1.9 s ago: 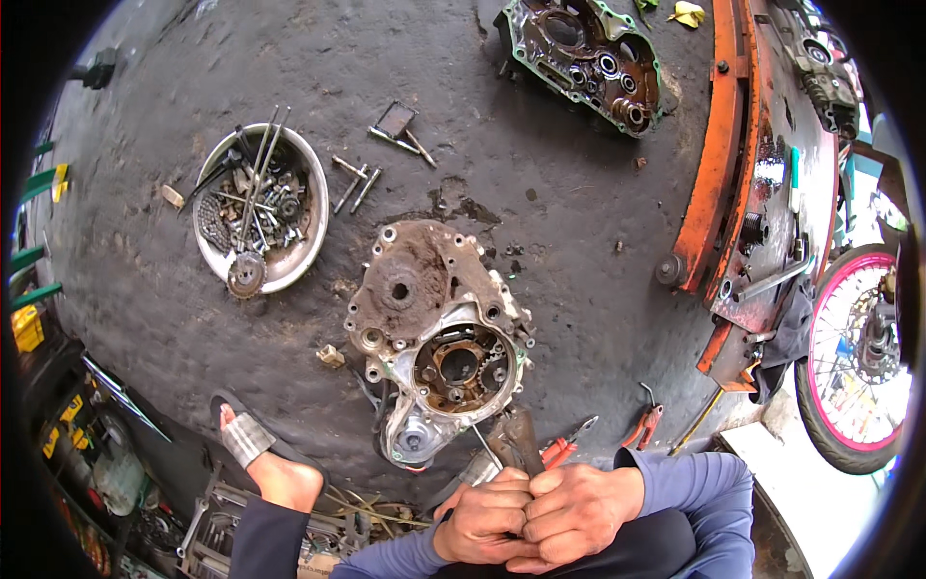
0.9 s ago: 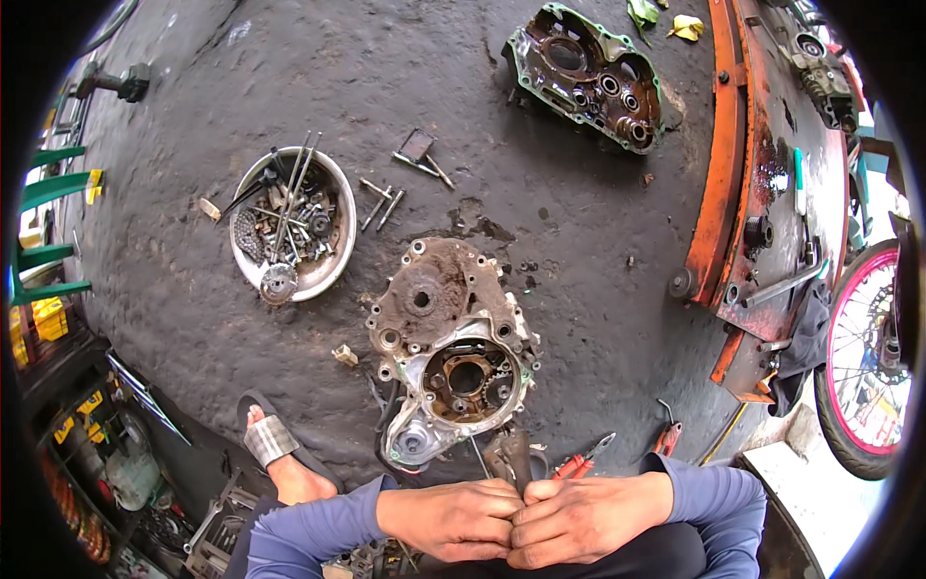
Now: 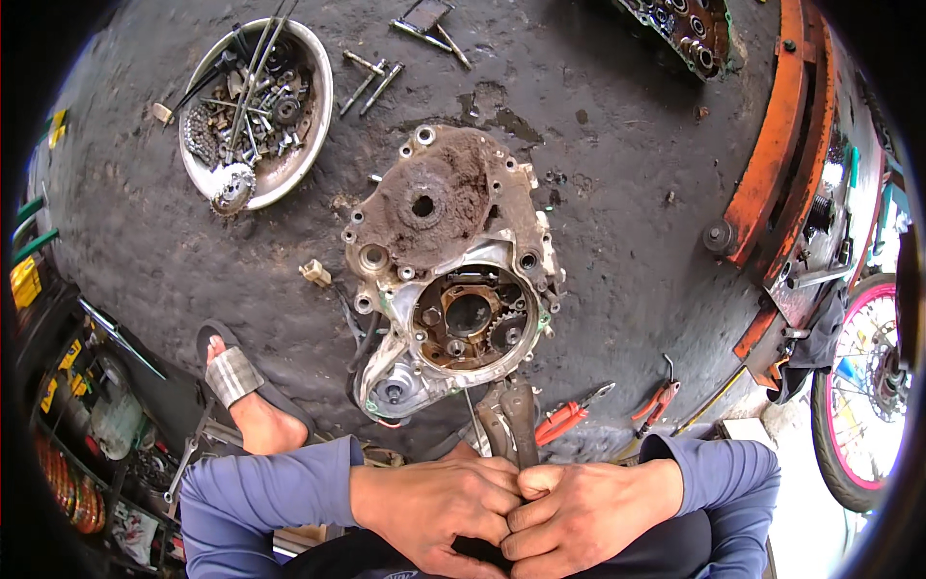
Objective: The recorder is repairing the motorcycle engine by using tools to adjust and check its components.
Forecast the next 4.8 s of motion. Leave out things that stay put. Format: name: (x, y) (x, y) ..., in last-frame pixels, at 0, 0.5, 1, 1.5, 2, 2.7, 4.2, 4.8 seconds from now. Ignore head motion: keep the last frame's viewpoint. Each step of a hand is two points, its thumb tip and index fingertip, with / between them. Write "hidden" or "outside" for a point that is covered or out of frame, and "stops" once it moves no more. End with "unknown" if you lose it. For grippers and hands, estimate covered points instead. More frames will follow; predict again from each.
metal locking pliers: (511, 426) (515, 428) (513, 429) (526, 465) (500, 430) (523, 429) (533, 434) (533, 434)
red-handled pliers: (572, 414) (572, 414) (572, 414) (572, 414) (574, 409) (563, 505) (545, 498) (543, 505)
left hand: (510, 573)/(511, 550) (537, 572)/(514, 547) (526, 566)/(506, 543) (504, 525)/(515, 495) (562, 405)/(507, 417) (507, 435)/(568, 412) (535, 526)/(549, 482) (537, 536)/(564, 521)
right hand: (543, 576)/(543, 566) (527, 576)/(553, 559) (521, 578)/(557, 562) outside/(666, 562) (557, 410)/(580, 405) (556, 512)/(579, 489) (546, 530)/(564, 519) (547, 538)/(550, 533)

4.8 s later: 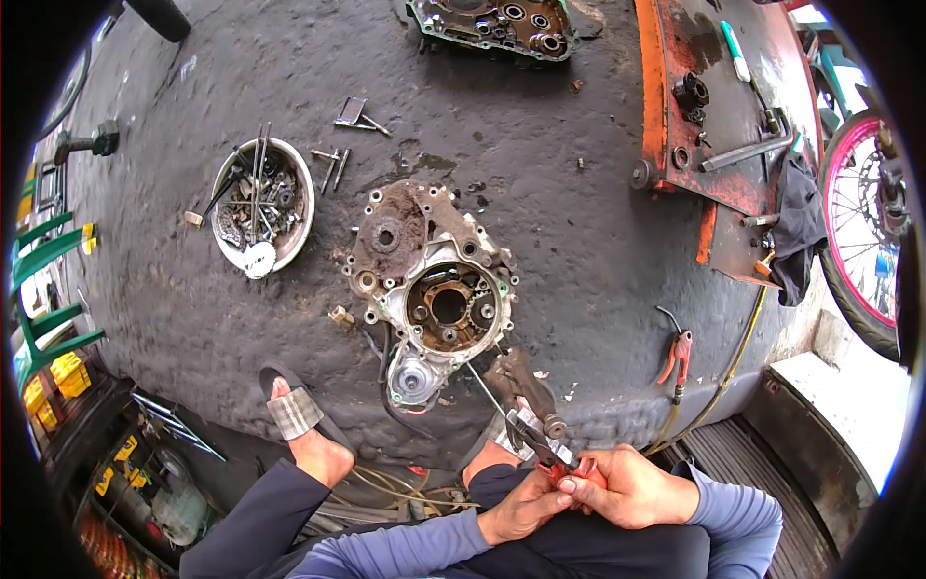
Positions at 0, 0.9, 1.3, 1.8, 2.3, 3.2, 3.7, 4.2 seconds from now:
metal locking pliers: (522, 388) (522, 388) (522, 388) (536, 378) (596, 379) (599, 428) (620, 481) (523, 393)
red-handled pliers: (554, 456) (569, 468) (654, 352) (650, 360) stops
silver and brown crankcase half with long studs: (428, 282) (428, 282) (428, 282) (428, 282) (428, 282) (428, 282) (427, 267) (436, 234)
left hand: (563, 495)/(589, 476) (559, 500)/(549, 491) (411, 381)/(398, 372) (389, 385)/(385, 372) (507, 421)/(501, 354) (557, 492)/(589, 489) (449, 357)/(488, 342) (491, 313)/(526, 278)
right hand: (562, 485)/(572, 487) (584, 490)/(608, 479) (647, 375)/(666, 356) (527, 365)/(545, 326) (538, 397)/(560, 360) (601, 427)/(561, 411) (576, 514)/(574, 460) (488, 429)/(488, 402)

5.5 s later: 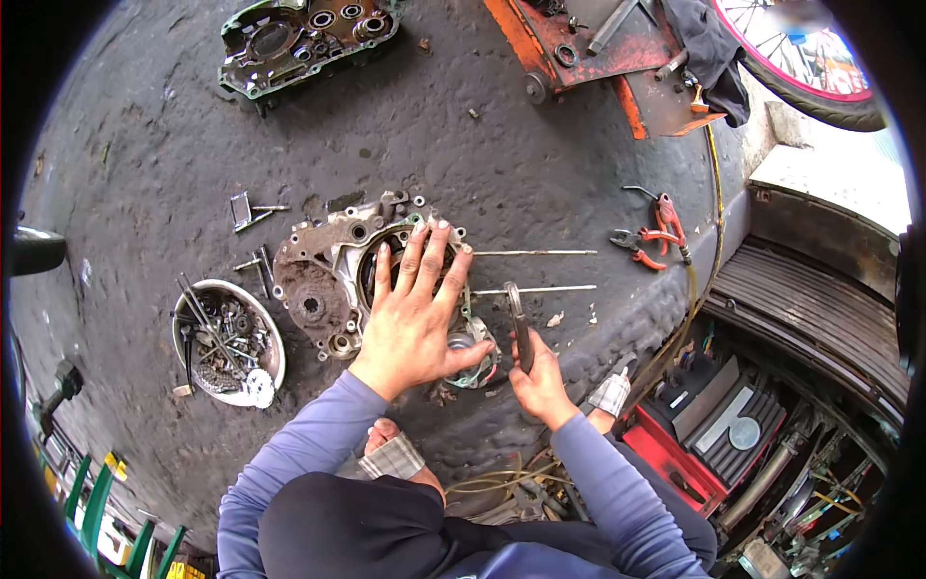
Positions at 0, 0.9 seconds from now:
metal locking pliers: (521, 333) (550, 337)
right hand: (516, 371)/(511, 339) (539, 381)/(535, 353)

